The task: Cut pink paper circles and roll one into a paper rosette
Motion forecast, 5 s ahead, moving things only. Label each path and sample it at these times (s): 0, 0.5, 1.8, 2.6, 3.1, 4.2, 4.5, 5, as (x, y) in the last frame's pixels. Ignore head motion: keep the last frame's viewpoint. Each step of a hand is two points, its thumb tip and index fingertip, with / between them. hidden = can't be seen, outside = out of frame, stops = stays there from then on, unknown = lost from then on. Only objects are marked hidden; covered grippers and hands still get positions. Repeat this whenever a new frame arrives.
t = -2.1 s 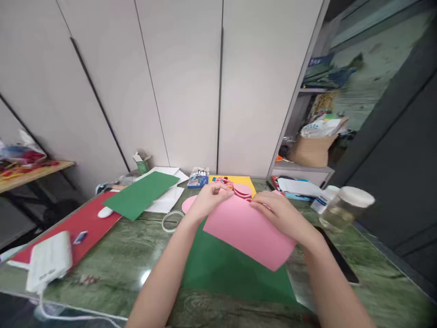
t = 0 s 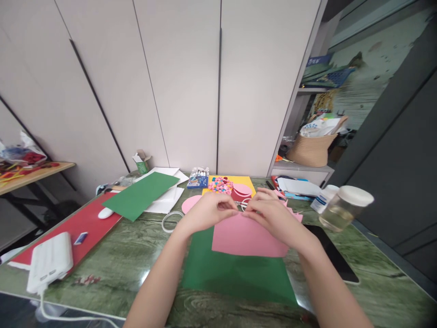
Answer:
pink paper sheet: (247, 237) (239, 240) (241, 245) (231, 245) (232, 244) (237, 247) (245, 242) (262, 236)
left hand: (238, 212)/(238, 215) (230, 206)/(230, 210) (234, 218)/(234, 222) (228, 224)/(226, 228) (234, 226)/(230, 228) (239, 225)/(237, 228) (235, 222)/(231, 226) (213, 204)/(209, 211)
right hand: (246, 212)/(250, 220) (247, 209)/(251, 218) (243, 216)/(244, 225) (249, 224)/(255, 230) (251, 220)/(256, 227) (254, 219)/(273, 230) (267, 213)/(289, 225) (312, 204)/(324, 219)

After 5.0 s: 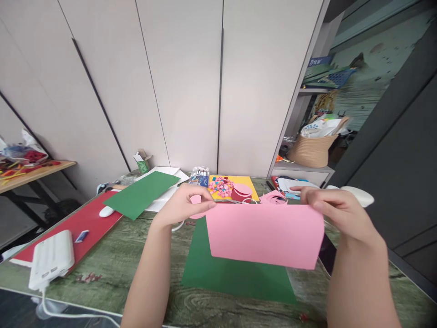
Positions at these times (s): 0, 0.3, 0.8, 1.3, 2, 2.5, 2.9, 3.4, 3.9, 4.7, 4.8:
pink paper sheet: (263, 234) (258, 241) (257, 234) (256, 236) (254, 237) (250, 223) (237, 215) (240, 249) (249, 283) (239, 211) (239, 210)
left hand: (215, 203)/(210, 209) (210, 192)/(207, 195) (234, 199)/(237, 204) (237, 202)/(239, 207) (237, 202)/(239, 207) (226, 187)/(228, 190) (221, 181)/(221, 186) (254, 207)/(254, 212) unknown
right hand: (313, 203)/(325, 219) (322, 221)/(319, 227) (282, 208)/(278, 218) (277, 209)/(273, 219) (273, 209)/(269, 216) (278, 196)/(264, 203) (255, 210)/(250, 211) (256, 232)/(257, 239) (280, 253)/(281, 255) (257, 202)/(257, 190) (255, 199)/(254, 196)

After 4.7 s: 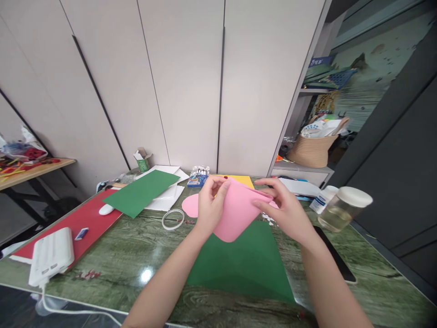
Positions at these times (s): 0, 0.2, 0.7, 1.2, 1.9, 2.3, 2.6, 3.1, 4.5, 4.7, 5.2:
pink paper sheet: (238, 210) (238, 209) (238, 213) (240, 214) (242, 211) (240, 212) (242, 218) (246, 217) (245, 215) (245, 216) (243, 223)
left hand: (228, 183)/(227, 185) (229, 184)/(226, 181) (237, 190)/(236, 186) (235, 187)/(233, 187) (227, 183)/(228, 189) (226, 182)/(227, 188) (231, 186)/(231, 190) (237, 188)/(238, 189) (236, 189)/(240, 187) (237, 189)/(239, 183) (234, 188)/(230, 173)
right hand: (256, 201)/(255, 189) (254, 198)/(253, 196) (255, 197)/(253, 197) (259, 196)/(256, 197) (264, 192)/(263, 192) (267, 190)/(264, 194) (258, 195)/(256, 193) (261, 194)/(261, 197) (268, 192)/(269, 194) stops

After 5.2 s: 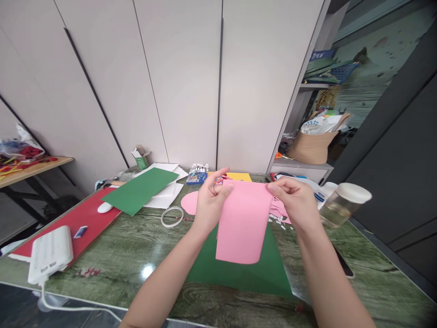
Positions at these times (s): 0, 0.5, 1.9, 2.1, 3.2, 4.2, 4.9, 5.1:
pink paper sheet: (242, 220) (240, 220) (242, 209) (243, 209) (243, 201) (240, 194) (238, 189) (238, 187)
left hand: (232, 185)/(228, 170) (229, 185)/(223, 166) (240, 204)/(242, 173) (240, 206)/(242, 174) (239, 199)/(232, 166) (237, 196)/(224, 161) (233, 191)/(230, 171) (234, 196)/(233, 171)
right hand: (267, 186)/(269, 192) (261, 188)/(264, 193) (266, 184)/(268, 192) (266, 183)/(270, 193) (261, 185)/(263, 192) (259, 187)/(261, 194) (257, 189)/(257, 192) (257, 186)/(257, 189)

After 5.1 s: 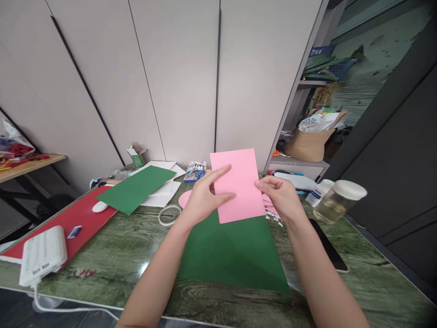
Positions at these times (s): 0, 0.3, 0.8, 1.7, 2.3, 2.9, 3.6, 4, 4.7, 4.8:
pink paper sheet: (237, 185) (236, 183) (236, 180) (238, 174) (234, 172) (233, 177) (231, 171) (242, 181) (245, 197) (245, 198)
left hand: (233, 194)/(231, 169) (231, 201)/(229, 163) (232, 200)/(228, 161) (231, 194)/(231, 163) (230, 192)/(227, 161) (231, 192)/(225, 162) (228, 186)/(225, 164) (232, 196)/(234, 170) (238, 209)/(249, 183) (237, 209)/(249, 182)
right hand: (256, 184)/(256, 187) (256, 185)/(255, 189) (257, 186)/(256, 190) (256, 184)/(261, 194) (257, 184)/(257, 193) (255, 190)/(260, 209) (255, 190)/(260, 208) unknown

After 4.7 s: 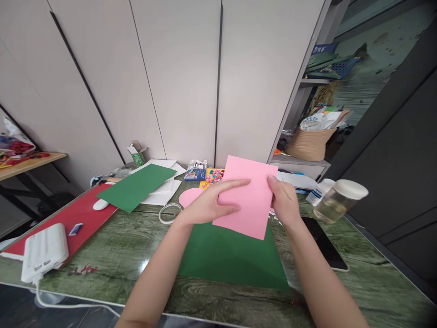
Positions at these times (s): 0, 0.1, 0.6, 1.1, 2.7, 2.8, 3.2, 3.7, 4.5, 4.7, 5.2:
pink paper sheet: (246, 196) (246, 197) (241, 187) (234, 176) (200, 161) (200, 162) (201, 164) (226, 176) (241, 186) stops
large red paper circle: hidden hidden hidden hidden hidden hidden (256, 179) (251, 178) (244, 190) (245, 191) (242, 187)
left hand: (239, 208)/(251, 182) (239, 209)/(251, 181) (234, 200)/(243, 172) (231, 187)/(231, 163) (194, 163)/(198, 157) (194, 163)/(198, 157) (194, 162)/(198, 157) (222, 175)/(226, 170) (240, 189)/(244, 182) (241, 190)/(246, 184) (239, 186)/(243, 180)
right hand: (270, 177)/(272, 201) (270, 178)/(273, 201) (259, 181)/(266, 203) (250, 187)/(261, 205) unknown

